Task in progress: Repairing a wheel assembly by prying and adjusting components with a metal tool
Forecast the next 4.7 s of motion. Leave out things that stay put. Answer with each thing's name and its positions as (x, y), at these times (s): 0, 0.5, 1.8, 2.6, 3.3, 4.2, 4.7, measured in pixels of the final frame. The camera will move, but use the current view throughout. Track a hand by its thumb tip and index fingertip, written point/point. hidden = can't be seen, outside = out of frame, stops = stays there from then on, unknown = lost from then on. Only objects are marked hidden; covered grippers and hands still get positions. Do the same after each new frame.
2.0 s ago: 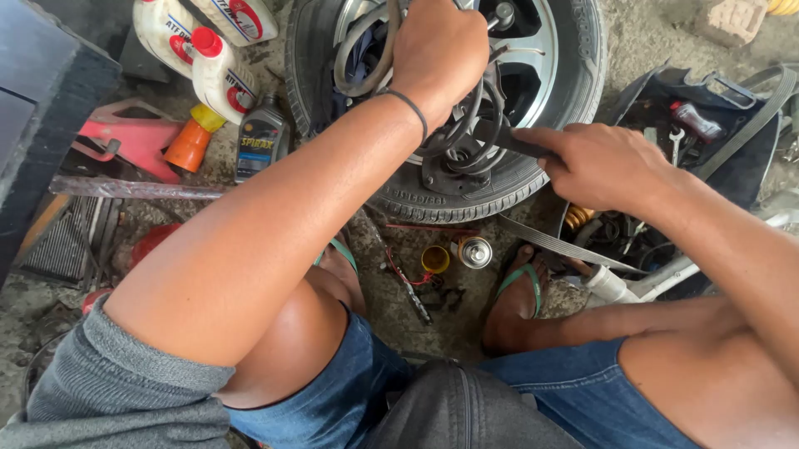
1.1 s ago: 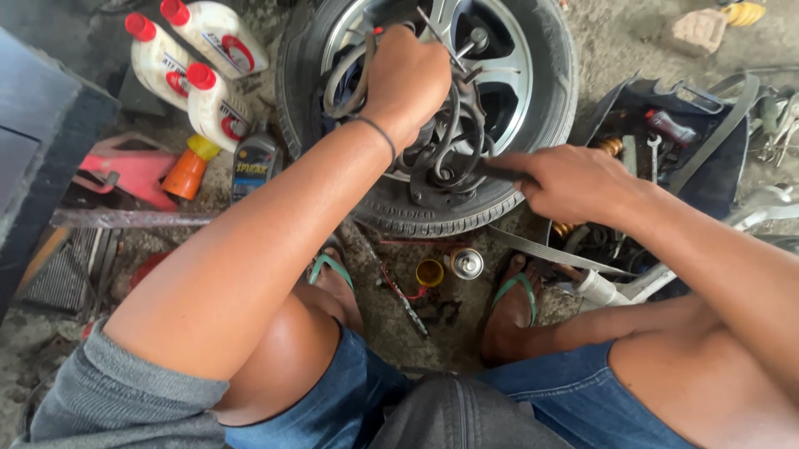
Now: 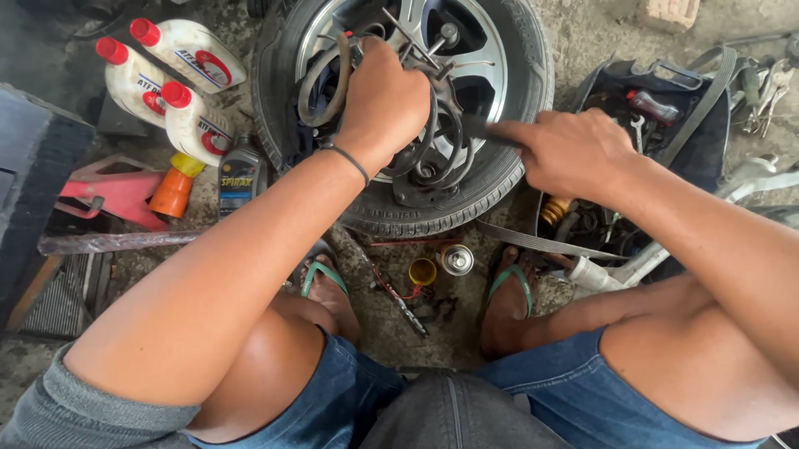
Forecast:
flat dark metal file: (502, 136) (503, 154) (500, 144) (495, 158) (503, 143) (497, 137) (497, 170)
left hand: (400, 84)/(394, 54) (393, 90)/(381, 49) (415, 93)/(365, 40) (415, 95)/(371, 38) (414, 97)/(370, 40) (445, 125)/(408, 20) (410, 130)/(417, 106)
right hand: (527, 149)/(489, 125) (525, 171)/(472, 151) (526, 158)/(485, 131) (522, 171)/(477, 149) (530, 157)/(483, 132) (532, 158)/(486, 131) (511, 184)/(471, 163)

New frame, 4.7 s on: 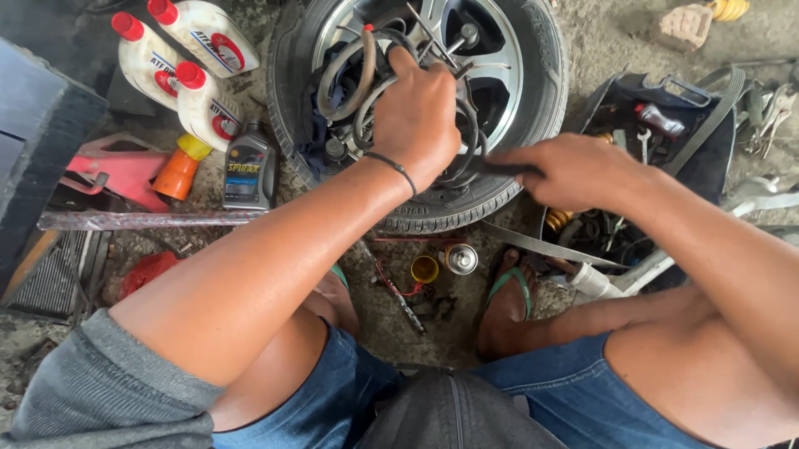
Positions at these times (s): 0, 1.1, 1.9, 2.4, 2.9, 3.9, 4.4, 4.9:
flat dark metal file: (512, 168) (515, 132) (507, 168) (522, 143) (516, 168) (516, 160) (517, 164) (520, 139)
left hand: (427, 124)/(436, 100) (432, 124)/(438, 100) (451, 128)/(441, 98) (458, 133)/(444, 88) (459, 134)/(439, 93) (458, 133)/(440, 95) (457, 122)/(448, 94) (444, 123)/(433, 96)
right hand: (526, 183)/(485, 160) (545, 150)/(501, 123) (511, 189)/(472, 171) (540, 154)/(505, 139) (522, 175)/(487, 162) (527, 176)/(490, 159) (521, 170)/(491, 156) (553, 160)/(506, 137)

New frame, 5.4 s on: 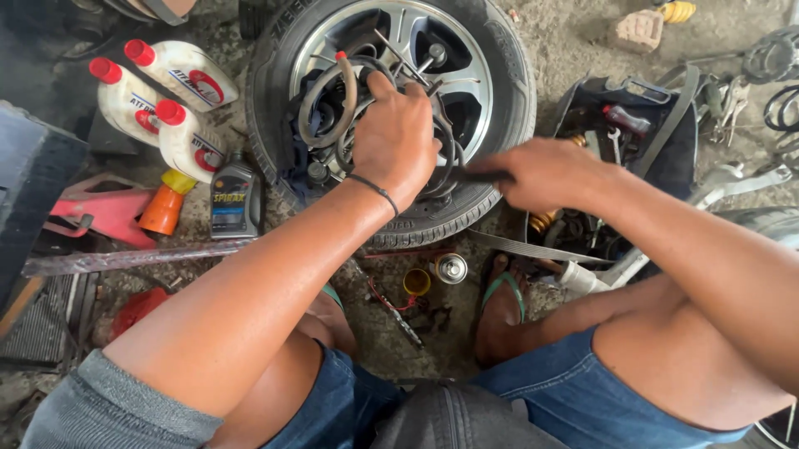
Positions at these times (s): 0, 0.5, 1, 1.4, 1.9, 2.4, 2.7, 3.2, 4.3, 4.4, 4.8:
flat dark metal file: (487, 176) (496, 135) (489, 176) (498, 153) (497, 166) (495, 146) (502, 129) (494, 173) (488, 163) (487, 164) (476, 176)
left hand: (442, 145)/(408, 108) (431, 140)/(411, 111) (446, 147)/(415, 111) (444, 152)/(420, 110) (445, 152)/(422, 111) (442, 154)/(421, 112) (445, 149)/(421, 102) (438, 135)/(422, 97) (412, 124)/(423, 107) (414, 121)/(422, 106) (418, 131)/(425, 105)
right hand: (502, 185)/(462, 167) (527, 149)/(488, 123) (504, 184)/(462, 166) (512, 162)/(481, 151) (502, 175)/(476, 161) (514, 155)/(482, 144) (524, 146)/(493, 126) (506, 184)/(473, 165) (510, 175)/(470, 149) (509, 176)/(470, 151) (494, 184)/(458, 165)

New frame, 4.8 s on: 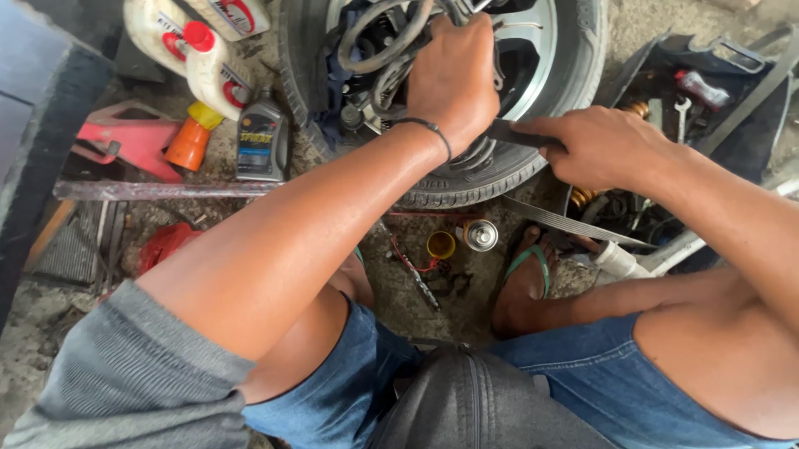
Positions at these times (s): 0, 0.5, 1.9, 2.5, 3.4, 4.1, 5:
flat dark metal file: (529, 137) (529, 153) (542, 160) (525, 144) (547, 117) (532, 130) (519, 134)
left hand: (470, 79)/(484, 48) (468, 99)/(475, 64) (461, 96)/(467, 75) (457, 95)/(466, 75) (455, 92)/(464, 69) (458, 90)/(460, 68) (467, 91)/(466, 63)
right hand: (550, 148)/(509, 123) (544, 168)/(499, 143) (561, 178)/(526, 143) (550, 159)/(520, 129) (571, 125)/(555, 99) (557, 138)/(544, 114) (527, 154)/(526, 126)

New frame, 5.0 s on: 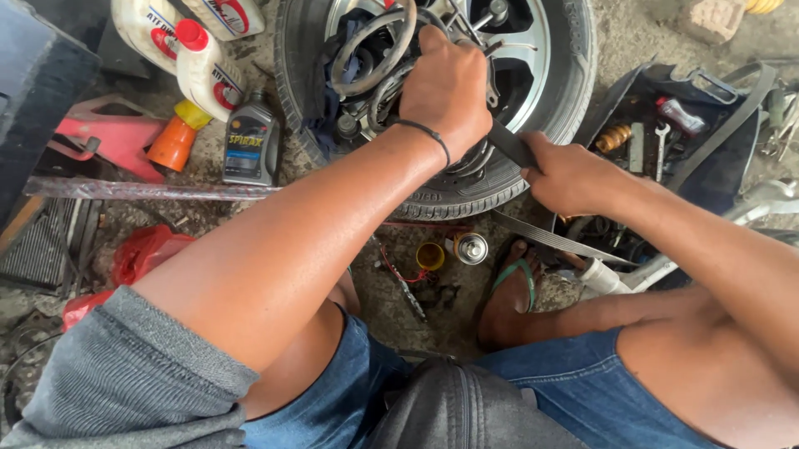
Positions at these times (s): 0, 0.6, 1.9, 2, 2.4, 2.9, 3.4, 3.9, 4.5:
flat dark metal file: (517, 150) (527, 150) (537, 140) (537, 123) (550, 116) (535, 121) (549, 118) (547, 123) (540, 146)
right hand: (524, 170)/(523, 142) (559, 169)/(526, 134) (564, 157)/(548, 133) (570, 148)/(560, 131) (582, 136)/(572, 118) (558, 159)/(550, 132) (579, 145)/(577, 128) (578, 152)/(556, 133) (559, 158)/(545, 130)

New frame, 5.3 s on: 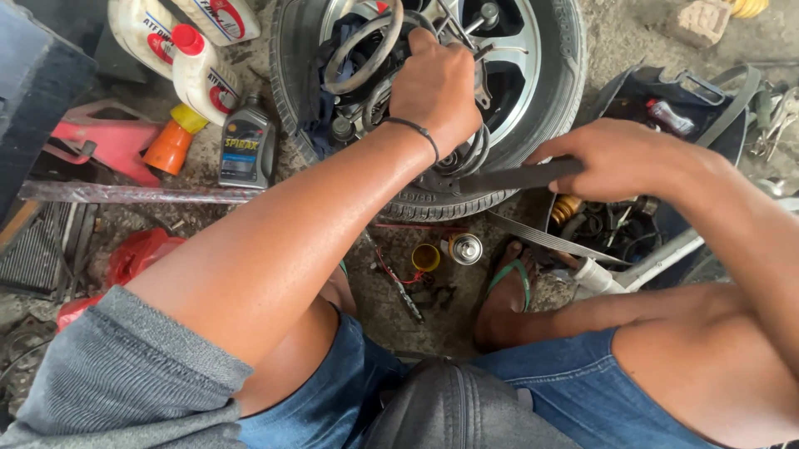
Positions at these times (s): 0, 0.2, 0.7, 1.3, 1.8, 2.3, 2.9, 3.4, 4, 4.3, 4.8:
flat dark metal file: (527, 176) (512, 174) (487, 187) (508, 170) (537, 138) (555, 119) (544, 132) (543, 130) (517, 143) (511, 145) (508, 150)
black coil spring with tan sleeve: (408, 100) (410, 98) (415, 99) (418, 101) (417, 97) (418, 94) (419, 94) (420, 90) (418, 86) (423, 83) (427, 81)
right hand: (556, 185)/(529, 169) (544, 182)/(513, 161) (536, 185)/(484, 178) (550, 158)/(529, 141) (563, 135)/(564, 116) (588, 108)/(590, 83) (572, 121)/(573, 98) (572, 116)/(573, 93) (546, 127)/(544, 110) (533, 133)/(530, 114) (527, 135)/(525, 121)

